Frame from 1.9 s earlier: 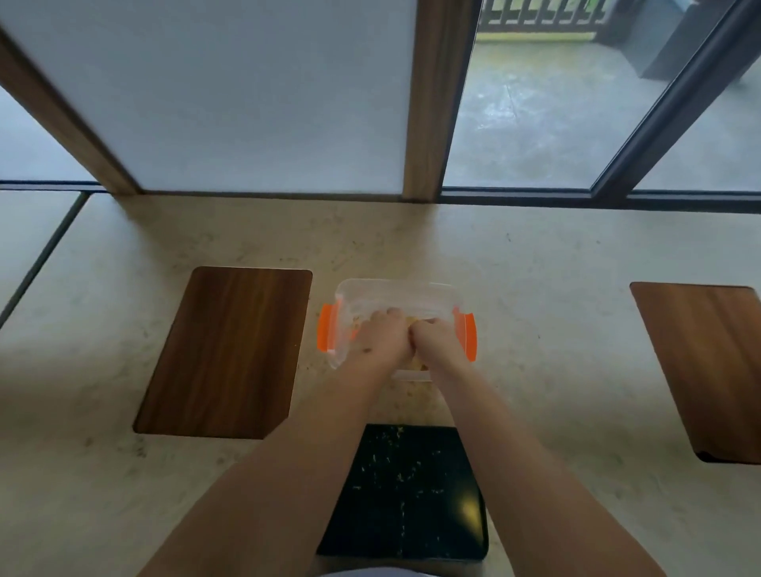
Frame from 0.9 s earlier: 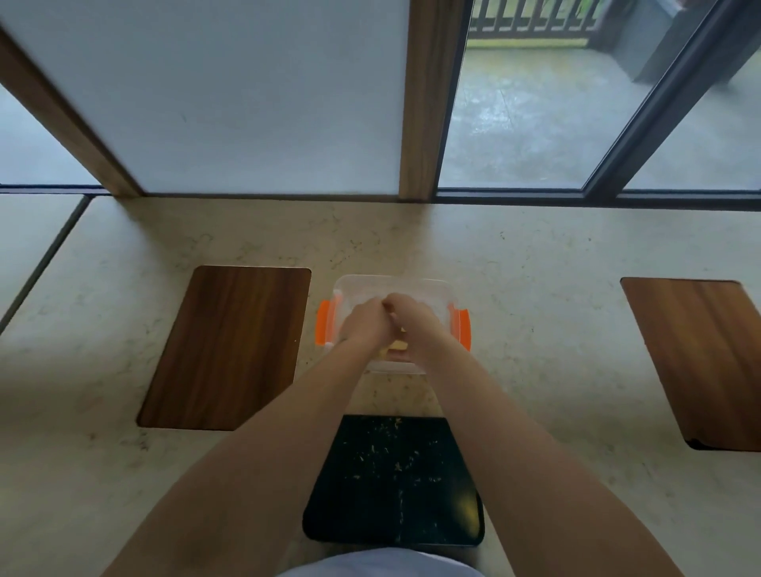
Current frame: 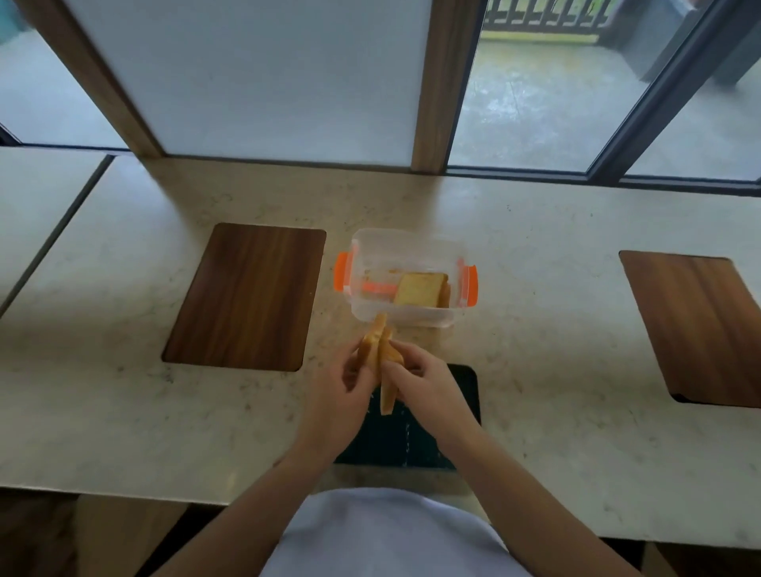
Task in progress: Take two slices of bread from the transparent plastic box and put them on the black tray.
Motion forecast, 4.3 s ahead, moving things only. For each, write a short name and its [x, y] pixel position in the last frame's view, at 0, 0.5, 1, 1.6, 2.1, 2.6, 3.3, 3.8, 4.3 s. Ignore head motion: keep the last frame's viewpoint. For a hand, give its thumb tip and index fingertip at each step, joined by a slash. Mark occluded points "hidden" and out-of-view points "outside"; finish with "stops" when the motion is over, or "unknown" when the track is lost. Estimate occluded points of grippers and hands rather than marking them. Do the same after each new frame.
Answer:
pale square bread slice: [390, 378] [388, 397] [360, 385] [364, 381] [360, 378] [356, 379] [364, 380] stops
pale square bread slice: [372, 347] [303, 400] [293, 408] [301, 401] [303, 404] [301, 405] [349, 409] [368, 440] [360, 426]
left hand: [378, 355]/[388, 338] [280, 407]/[274, 383] [270, 416]/[265, 391] [280, 409]/[275, 385] [280, 411]/[275, 388] [280, 412]/[276, 390] [320, 411]/[325, 390] [337, 433]/[346, 417] [347, 426]/[334, 402]
right hand: [380, 357]/[374, 344] [409, 385]/[413, 384] [377, 371]/[385, 374] [368, 410]/[394, 370] [364, 403]/[393, 364] [361, 403]/[389, 364] [380, 412]/[378, 410] [393, 439]/[395, 433] [379, 433]/[386, 415]

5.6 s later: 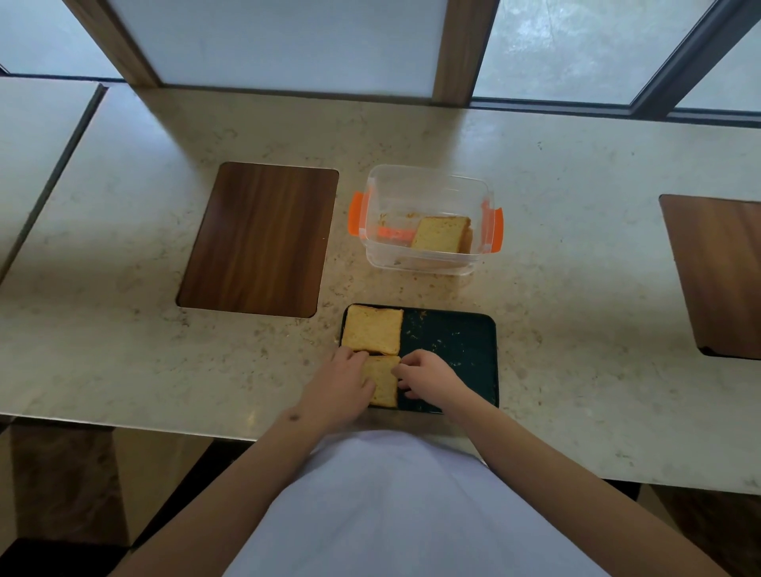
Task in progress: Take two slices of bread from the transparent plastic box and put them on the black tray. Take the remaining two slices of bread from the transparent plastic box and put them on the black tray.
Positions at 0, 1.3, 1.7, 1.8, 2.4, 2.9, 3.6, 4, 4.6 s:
brown bread heel slice: hidden hidden hidden hidden hidden [430, 239] [428, 238] [468, 217] [453, 319]
pale square bread slice: [440, 234] hidden hidden hidden hidden [419, 221] [416, 221] [408, 181] [432, 350]

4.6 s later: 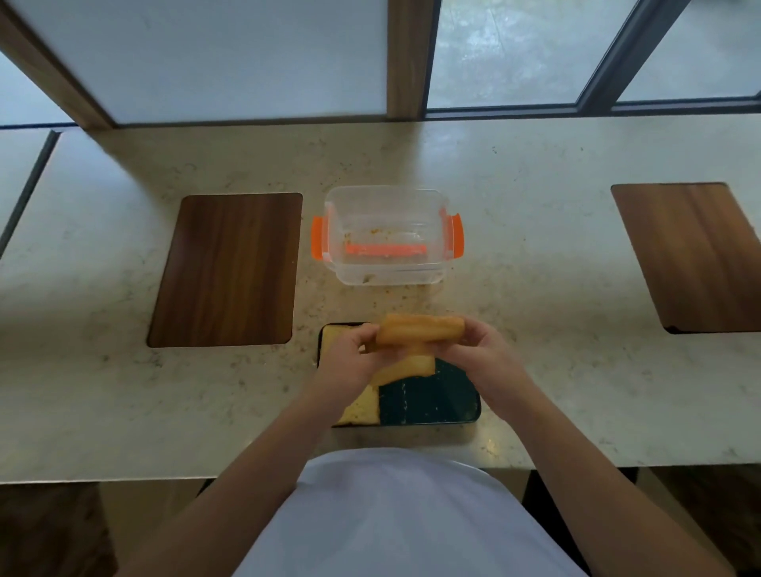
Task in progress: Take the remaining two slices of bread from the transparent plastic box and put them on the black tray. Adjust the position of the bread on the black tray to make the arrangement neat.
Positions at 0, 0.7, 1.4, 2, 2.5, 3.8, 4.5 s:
brown bread heel slice: [421, 330] [440, 345] stops
pale square bread slice: [402, 363] [350, 363] [360, 368] [383, 357] [444, 381] [446, 396] [442, 398]
left hand: [407, 346]/[409, 333] [338, 340]/[350, 342] [351, 345]/[364, 347] [364, 346]/[371, 317] [420, 367]/[414, 362] [424, 378]/[416, 385] [308, 393]/[323, 396]
right hand: [432, 346]/[424, 328] [460, 348]/[464, 346] [438, 376]/[436, 328] [435, 337]/[441, 331] [464, 370]/[468, 372] [467, 389]/[470, 376] [382, 382]/[388, 377]

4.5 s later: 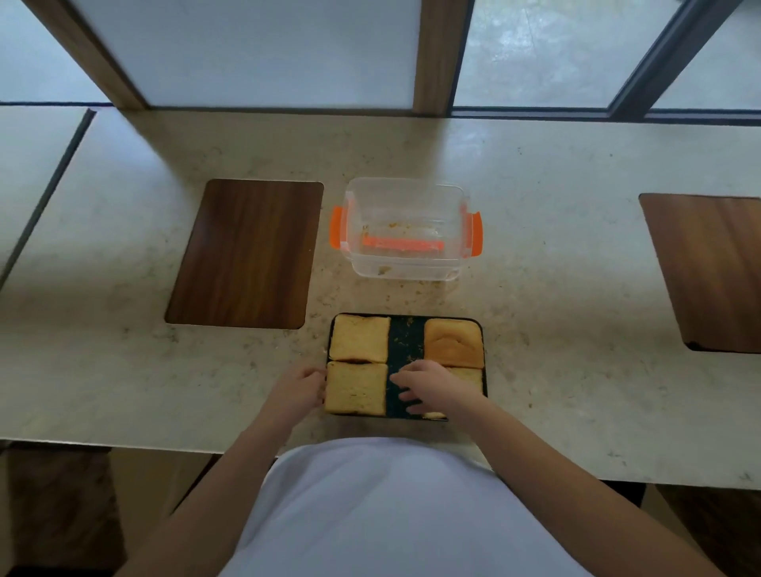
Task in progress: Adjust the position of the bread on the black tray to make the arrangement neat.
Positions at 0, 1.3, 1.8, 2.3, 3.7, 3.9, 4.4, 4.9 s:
left hand: [318, 379]/[332, 383] [342, 360]/[345, 366] [338, 327]/[336, 332] [331, 301]/[344, 321] [354, 330]/[356, 339] [353, 328]/[355, 338] [350, 333]/[344, 336] [356, 325]/[357, 327]
right hand: [392, 374]/[398, 371] [401, 367]/[411, 367] [391, 341]/[398, 338] [391, 337]/[395, 338] [395, 354]/[400, 350] [392, 354]/[400, 348] [388, 353]/[397, 347] [417, 346]/[419, 342]

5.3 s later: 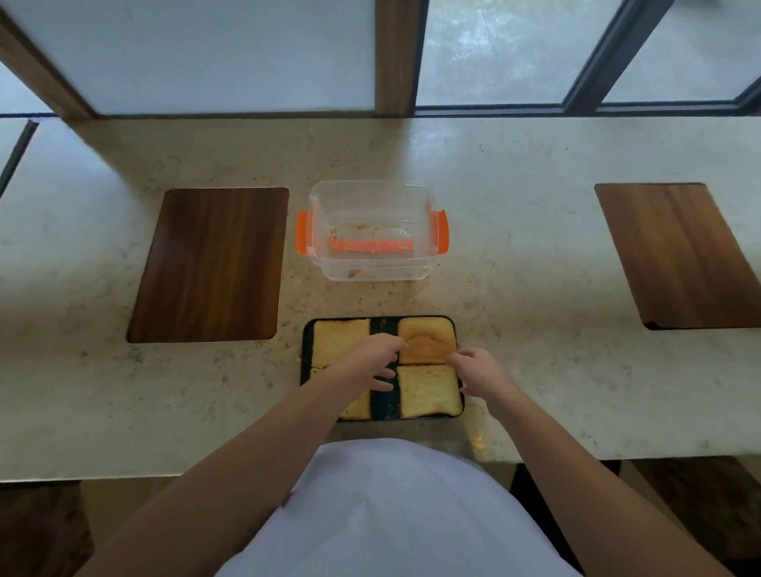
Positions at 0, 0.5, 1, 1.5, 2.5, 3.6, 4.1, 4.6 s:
brown bread heel slice: [427, 340] [427, 341] [423, 341] [416, 341] [416, 341] [419, 341] [414, 342] [410, 344]
left hand: [404, 343]/[398, 343] [407, 348]/[399, 348] [401, 350]/[396, 352] [394, 351]/[388, 354] [387, 360]/[383, 362] [399, 341]/[394, 343] [394, 343]/[390, 343] [382, 344]/[386, 332]
right hand: [448, 358]/[450, 356] [449, 357]/[456, 352] [445, 355]/[449, 351] [442, 352]/[443, 346] [442, 363]/[449, 361] [438, 355]/[443, 352] [435, 358]/[444, 361] [408, 355]/[424, 341]

